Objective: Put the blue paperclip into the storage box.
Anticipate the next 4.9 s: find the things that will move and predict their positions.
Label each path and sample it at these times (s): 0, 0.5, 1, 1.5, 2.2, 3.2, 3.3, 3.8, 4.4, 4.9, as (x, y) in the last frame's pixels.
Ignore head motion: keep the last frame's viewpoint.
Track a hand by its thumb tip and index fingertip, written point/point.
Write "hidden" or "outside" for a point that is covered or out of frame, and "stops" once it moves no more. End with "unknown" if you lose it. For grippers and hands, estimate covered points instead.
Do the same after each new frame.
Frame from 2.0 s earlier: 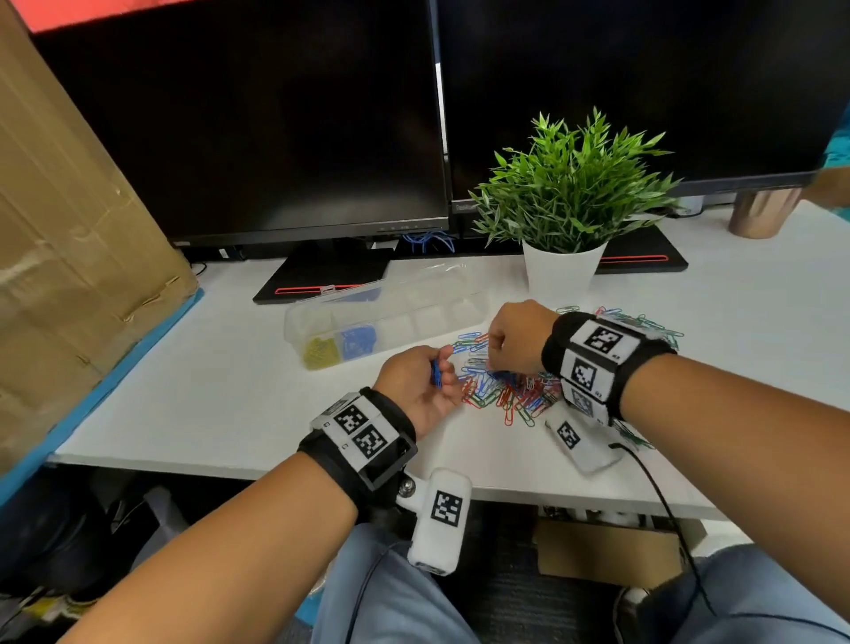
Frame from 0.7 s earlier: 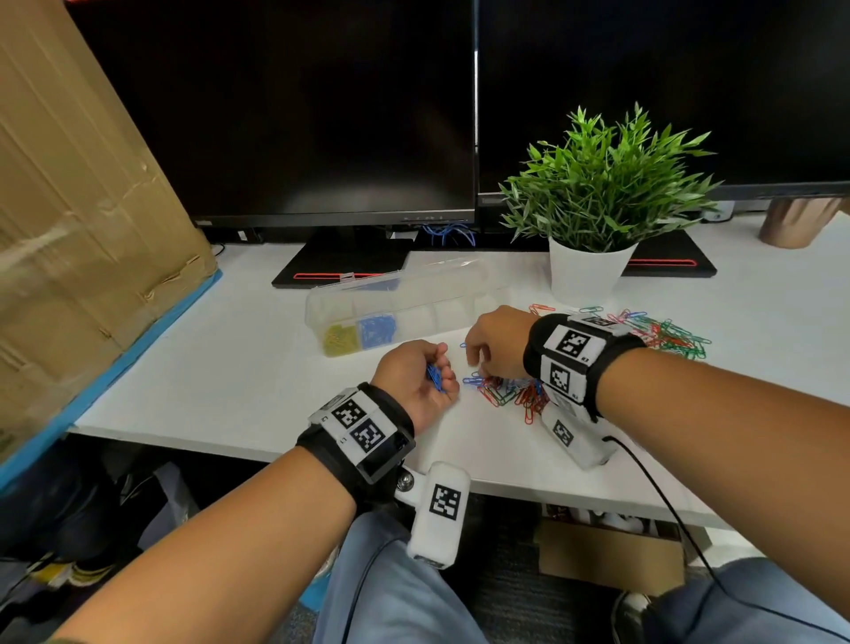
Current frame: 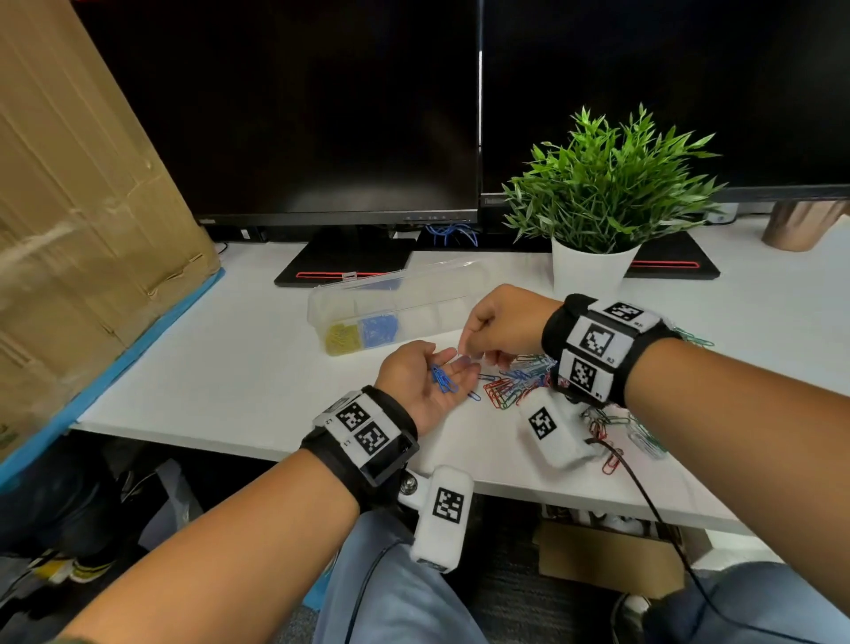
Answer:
right hand: (474, 348)/(471, 353) (481, 370)/(490, 366) (486, 369)/(494, 362) (474, 343)/(487, 348) (466, 392)/(480, 377) (476, 329)/(466, 334) (479, 340)/(462, 337) (484, 338)/(483, 336) (461, 332)/(458, 346) (507, 351)/(506, 345)

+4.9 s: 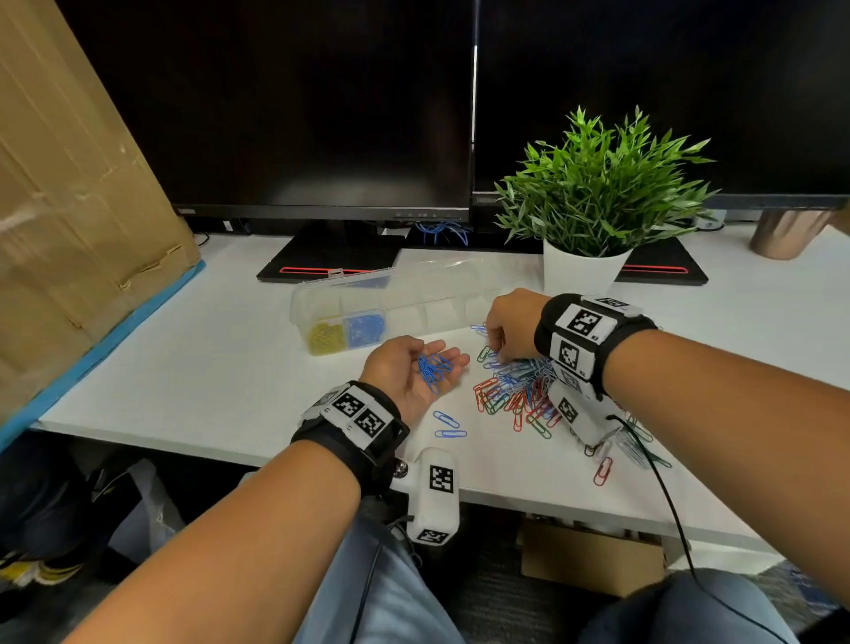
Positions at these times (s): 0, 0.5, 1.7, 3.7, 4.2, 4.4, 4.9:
left hand: (428, 345)/(447, 344) (426, 345)/(448, 343) (415, 347)/(438, 347) (367, 259)/(369, 258) (509, 305)/(517, 306) (575, 337)/(581, 339) (568, 381)/(563, 357)
right hand: (496, 355)/(495, 348) (504, 351)/(502, 350) (441, 426)/(441, 403) (630, 432)/(622, 394) (663, 419)/(630, 403) (666, 396)/(637, 397) (616, 349)/(606, 340)

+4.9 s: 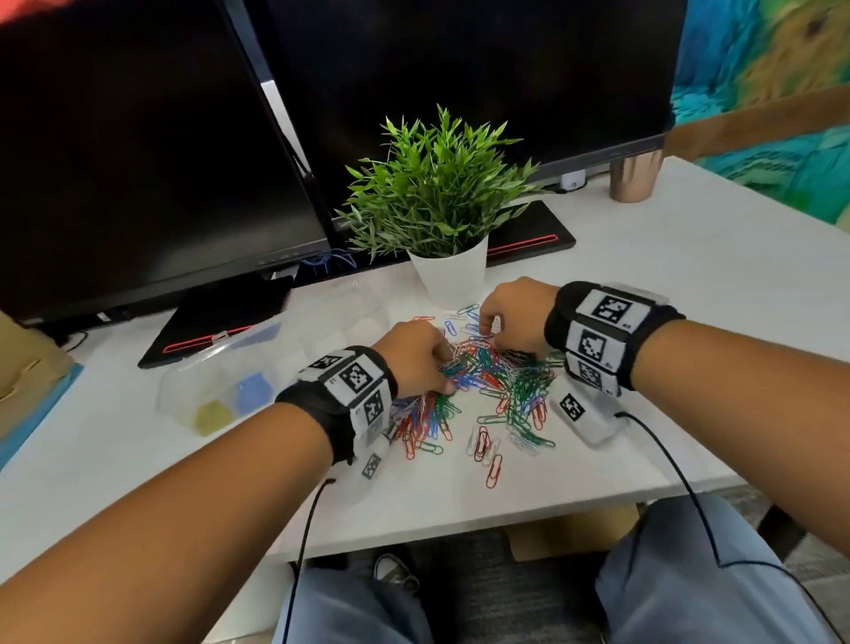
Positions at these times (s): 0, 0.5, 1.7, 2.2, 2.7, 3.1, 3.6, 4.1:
bunch of blue paperclips: hidden hidden hidden (379, 350) (413, 379) (400, 375) (398, 385) (398, 384)
left hand: (454, 385)/(449, 360) (407, 352)/(423, 353) (412, 354)/(418, 361) (383, 339)/(388, 331) (422, 357)/(431, 352) (405, 360)/(418, 348) (401, 371)/(418, 351) (412, 360)/(424, 353)
right hand: (490, 340)/(482, 332) (464, 374)/(464, 362) (476, 347)/(476, 354) (466, 367)/(477, 369) (441, 343)/(451, 348) (440, 345)/(440, 347) (455, 348)/(465, 358) (456, 342)/(457, 348)

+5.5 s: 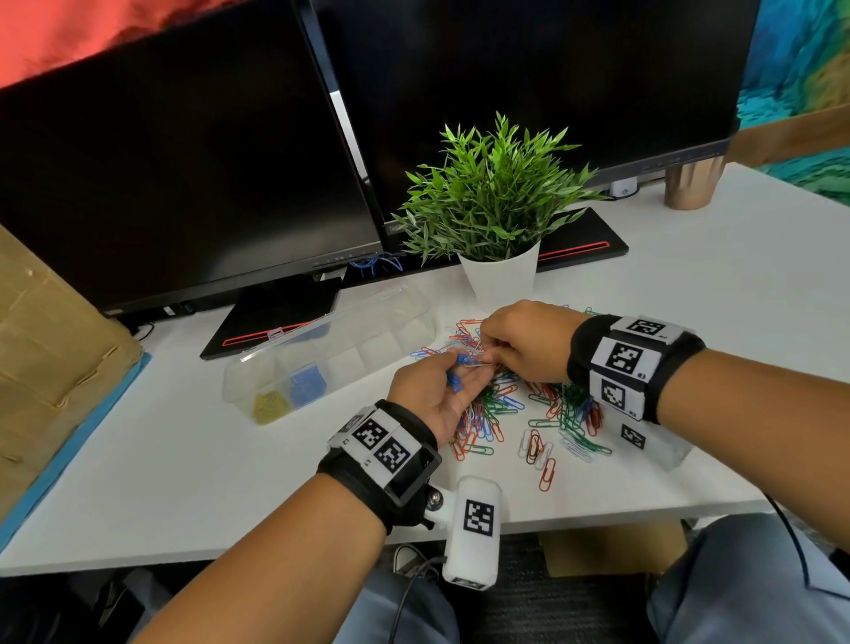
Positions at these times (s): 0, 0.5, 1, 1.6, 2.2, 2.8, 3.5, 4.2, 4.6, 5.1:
bunch of blue paperclips: (454, 377) (437, 366) (450, 359) (453, 361) (457, 354) (441, 351) (254, 333) hidden hidden hidden
left hand: (460, 356)/(475, 353) (439, 351)/(450, 348) (447, 354)/(458, 351) (452, 354)/(459, 356) (456, 354)/(469, 353) (432, 345)/(442, 343) (252, 322)/(252, 315) (316, 322)/(325, 327) (334, 336)/(330, 336) (339, 343)/(328, 341)
right hand: (484, 352)/(498, 353) (509, 371)/(508, 374) (510, 365)/(510, 368) (507, 363)/(509, 372) (472, 350)/(481, 353) (480, 360)/(485, 363) (511, 389)/(513, 393) (509, 396)/(510, 398) stops

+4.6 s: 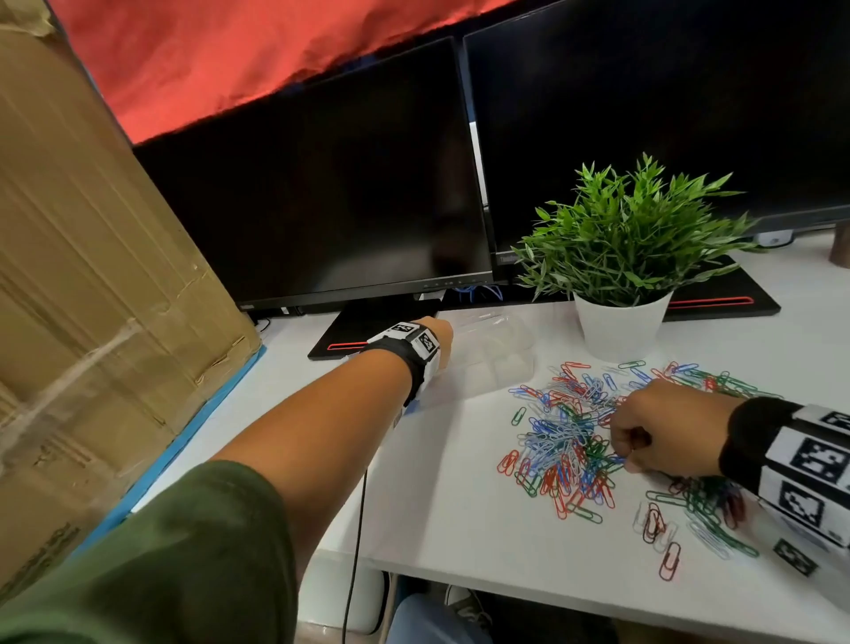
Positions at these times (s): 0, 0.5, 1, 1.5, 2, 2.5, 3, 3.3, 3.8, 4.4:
bunch of blue paperclips: hidden hidden hidden (532, 416) (480, 433) stops
left hand: (432, 358)/(428, 357) (437, 366)/(426, 362) (407, 343)/(408, 353) (534, 404)/(551, 395) (489, 422)/(502, 411) (492, 420)/(507, 411) (488, 417)/(505, 413) (485, 417)/(498, 412) (484, 408)/(508, 410) (482, 410)/(506, 411)
right hand: (621, 457)/(624, 459) (619, 455)/(623, 458) (634, 428)/(640, 443) (541, 389)/(546, 407) (542, 418)/(543, 418) (572, 415)/(567, 423) (505, 393)/(506, 399) (535, 422)/(534, 415) (543, 414)/(553, 420) (545, 415)/(546, 419)

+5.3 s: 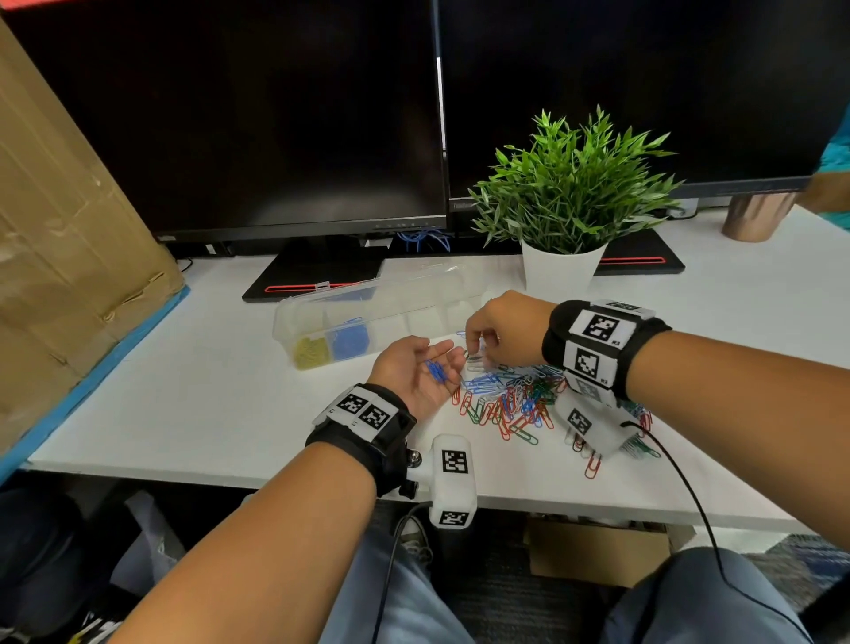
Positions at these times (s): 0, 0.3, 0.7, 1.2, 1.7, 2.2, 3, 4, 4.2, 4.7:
bunch of blue paperclips: (436, 370) (436, 371) (437, 372) (438, 372) (434, 373) hidden hidden (452, 379) (449, 378) (445, 378)
left hand: (433, 346)/(456, 349) (432, 346)/(456, 348) (434, 346)/(457, 347) (432, 345)/(458, 345) (434, 351)/(448, 348) (426, 353)/(420, 353) (504, 337)/(506, 345) (458, 354)/(454, 363) (454, 356)/(455, 363) (449, 356)/(452, 360)
right hand: (490, 349)/(474, 353) (477, 375)/(472, 372) (480, 351)/(484, 355) (468, 339)/(475, 346) (486, 347)/(495, 355) (537, 403)/(533, 397) (513, 349)/(516, 343) (506, 387)/(522, 387) (495, 406)/(517, 395) (520, 389)/(538, 386)

